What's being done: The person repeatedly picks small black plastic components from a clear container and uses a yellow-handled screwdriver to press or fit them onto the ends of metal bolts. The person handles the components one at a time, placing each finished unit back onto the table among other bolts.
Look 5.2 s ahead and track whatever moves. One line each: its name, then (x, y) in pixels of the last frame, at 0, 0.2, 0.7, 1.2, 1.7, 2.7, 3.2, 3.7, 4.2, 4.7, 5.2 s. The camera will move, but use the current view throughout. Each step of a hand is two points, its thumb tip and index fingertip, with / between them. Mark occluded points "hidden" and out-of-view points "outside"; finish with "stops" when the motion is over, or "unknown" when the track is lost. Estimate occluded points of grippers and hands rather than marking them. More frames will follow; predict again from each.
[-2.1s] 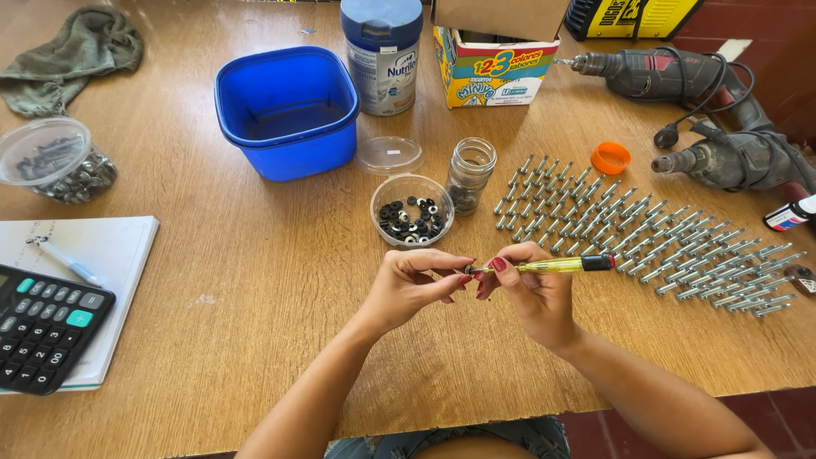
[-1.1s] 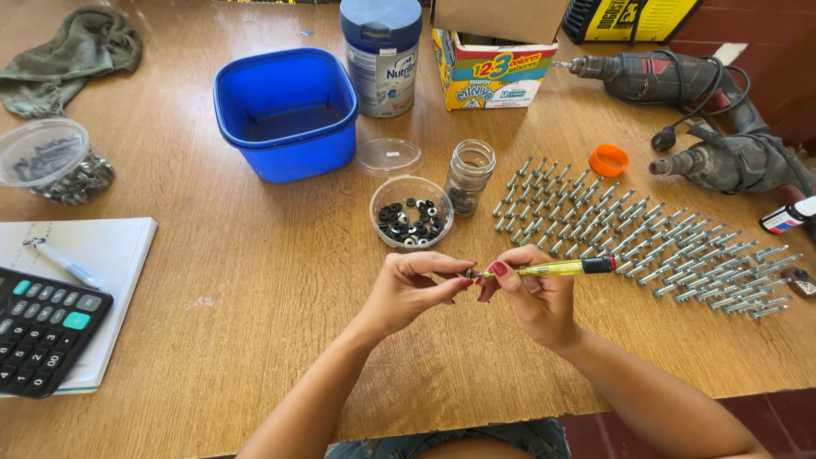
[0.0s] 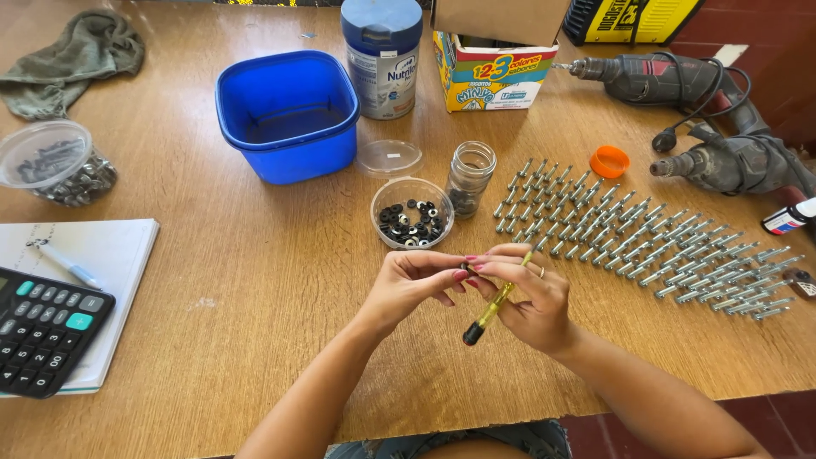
yellow-handled screwdriver: (502, 293) (505, 283) (494, 174) (541, 237) (557, 249) (534, 264) (536, 263) (538, 263) (541, 263) stops
small black plastic washer: (467, 265) (466, 261) (481, 160) hidden hidden hidden hidden hidden hidden hidden hidden
left hand: (465, 276)/(468, 258) (465, 270)/(465, 252) (407, 214)/(407, 213) (407, 201)/(411, 207) (416, 210)/(414, 208) (456, 261)/(459, 242) (464, 273)/(464, 249) (467, 276)/(466, 252) stops
right hand: (470, 278)/(477, 271) (477, 268)/(479, 271) (485, 161)/(482, 161) (523, 208)/(521, 201) (531, 223)/(526, 208) (491, 265)/(492, 258) (493, 261)/(489, 258) (496, 260)/(486, 259) (503, 258)/(492, 258) stops

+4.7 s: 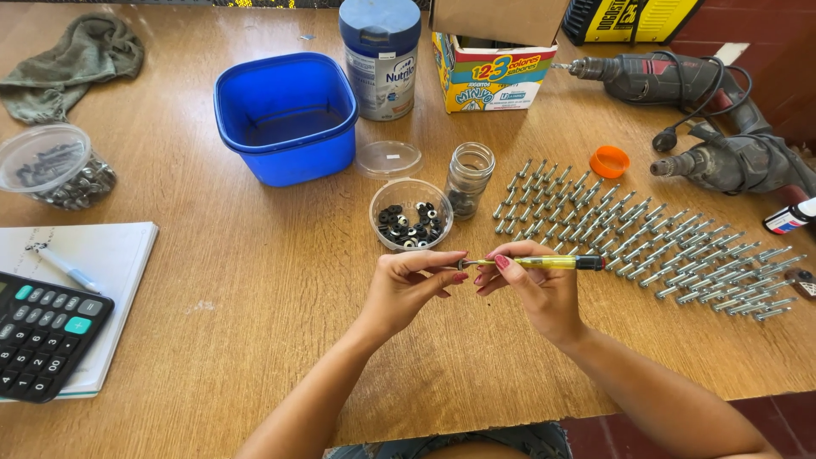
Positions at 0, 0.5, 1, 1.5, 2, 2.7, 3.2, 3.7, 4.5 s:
yellow-handled screwdriver: (537, 263) (540, 262) (539, 266) (549, 268) (508, 288) (515, 185) (560, 249) (546, 272) (531, 268)
small black plastic washer: hidden hidden hidden hidden hidden hidden hidden (441, 216) (462, 243)
left hand: (464, 279)/(463, 254) (466, 279)/(464, 256) (466, 281)/(466, 258) (464, 276)/(463, 254) (466, 273)/(466, 257) (392, 206)/(396, 209) (404, 203)/(404, 206) (442, 225)/(442, 205) (463, 253)/(462, 230)
right hand: (500, 258)/(489, 259) (500, 259)/(491, 261) (500, 263)/(491, 263) (515, 255)/(501, 247) (470, 272)/(472, 270) (488, 166)/(488, 163) (525, 224)/(511, 215) (521, 253)/(509, 232) (498, 256)/(493, 249)

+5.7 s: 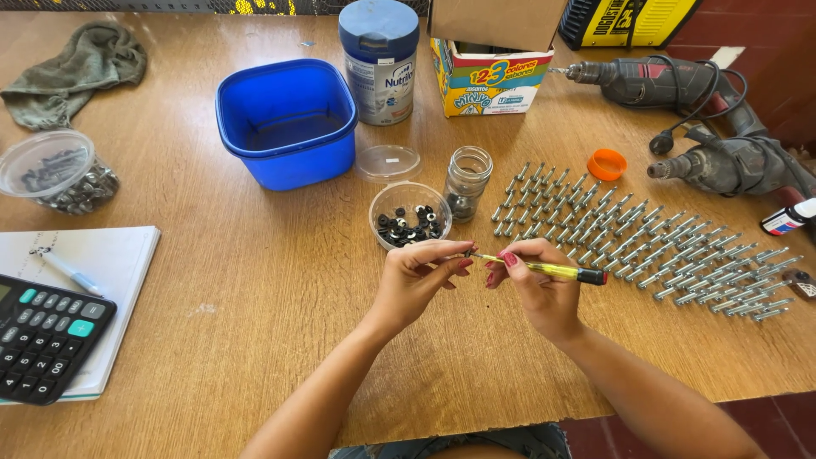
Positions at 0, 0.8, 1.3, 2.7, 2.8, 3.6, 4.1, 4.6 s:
yellow-handled screwdriver: (541, 268) (537, 256) (538, 257) (535, 254) (533, 255) (543, 276) (520, 283) (514, 184)
small black plastic washer: (468, 252) (465, 254) (466, 251) (463, 252) (463, 253) (457, 248) (473, 256) (480, 165)
left hand: (469, 264)/(471, 243) (467, 262)/(470, 242) (469, 262)/(470, 242) (465, 262)/(465, 242) (466, 263)/(466, 244) (458, 258)/(458, 240) (459, 258)/(461, 249) (412, 246)/(418, 238)
right hand: (505, 255)/(499, 258) (515, 246)/(502, 252) (513, 246)/(500, 249) (509, 244)/(496, 249) (508, 246)/(495, 251) (507, 258)/(497, 243) (481, 265)/(483, 264) (488, 166)/(489, 164)

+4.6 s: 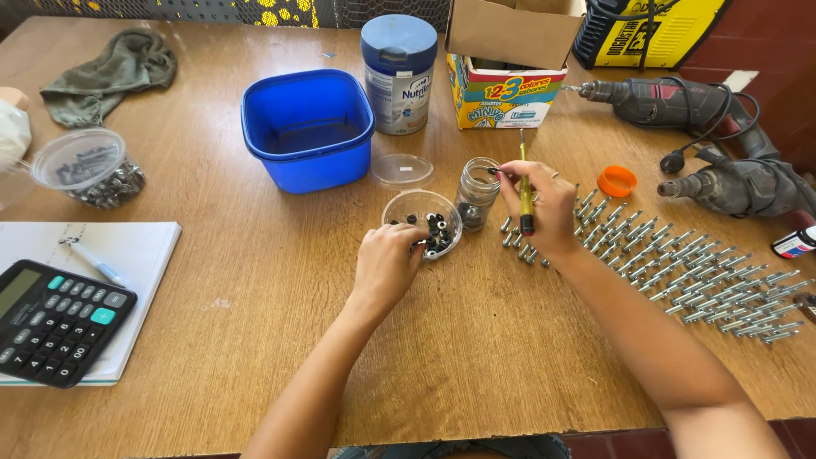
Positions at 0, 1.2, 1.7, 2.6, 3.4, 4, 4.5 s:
yellow-handled screwdriver: (525, 190) (539, 268) (544, 276) stops
small black plastic washer: hidden hidden (455, 242) (465, 260) (468, 268) stops
left hand: (422, 247)/(429, 240) (418, 234)/(415, 230) (453, 250)/(461, 233) (461, 258)/(470, 249) (472, 280)/(471, 259) stops
right hand: (500, 172)/(501, 170) (513, 251)/(506, 241) (526, 277)/(524, 237) (508, 273)/(511, 265) (503, 277)/(505, 270) (511, 271)/(511, 271) (509, 271)/(510, 268)

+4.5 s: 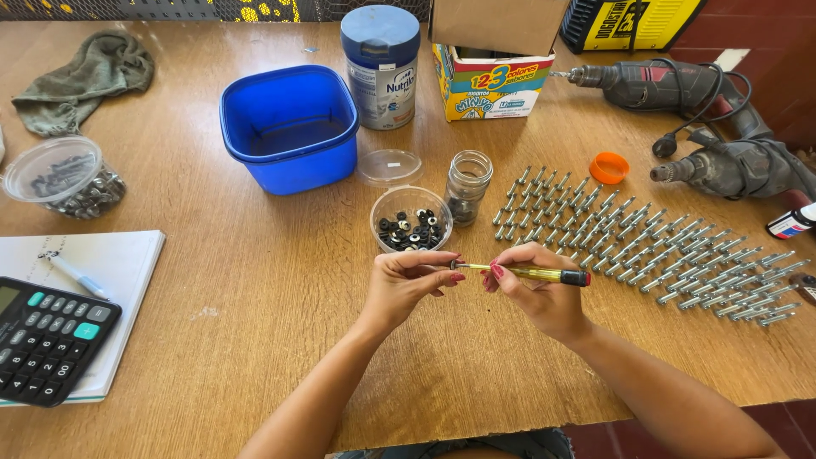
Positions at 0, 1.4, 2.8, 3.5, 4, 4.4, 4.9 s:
yellow-handled screwdriver: (525, 272) (525, 268) (506, 285) (506, 206) (518, 258) (518, 271) (518, 269)
small black plastic washer: hidden hidden hidden hidden hidden (435, 235) (449, 253)
left hand: (460, 277)/(455, 255) (460, 277)/(453, 254) (470, 280)/(464, 264) (402, 227)/(398, 220) (417, 220)/(416, 218) (438, 243)/(434, 230) (455, 262)/(450, 244)
right hand: (493, 269)/(494, 266) (496, 265)/(493, 265) (474, 271)/(468, 268) (488, 195)/(479, 186) (492, 249)/(478, 234) (519, 259)/(482, 253) (491, 265)/(481, 259)

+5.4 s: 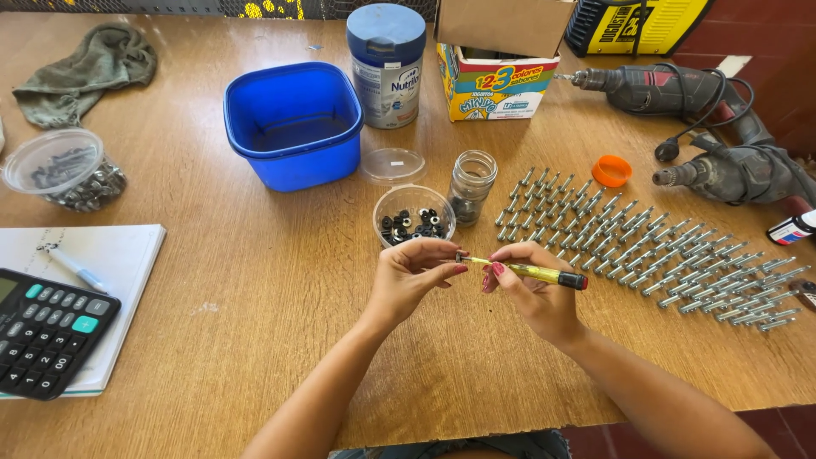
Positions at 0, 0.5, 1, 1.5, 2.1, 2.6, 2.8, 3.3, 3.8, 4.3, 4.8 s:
right hand: (493, 264)/(490, 258) (497, 268)/(500, 265) (499, 270)/(500, 270) (499, 270)/(500, 271) (499, 272)/(501, 272) (504, 273)/(504, 274) (498, 273)/(497, 273) (498, 270)/(498, 275) (497, 272)/(496, 275) (499, 271)/(496, 277) (487, 269)/(480, 260)

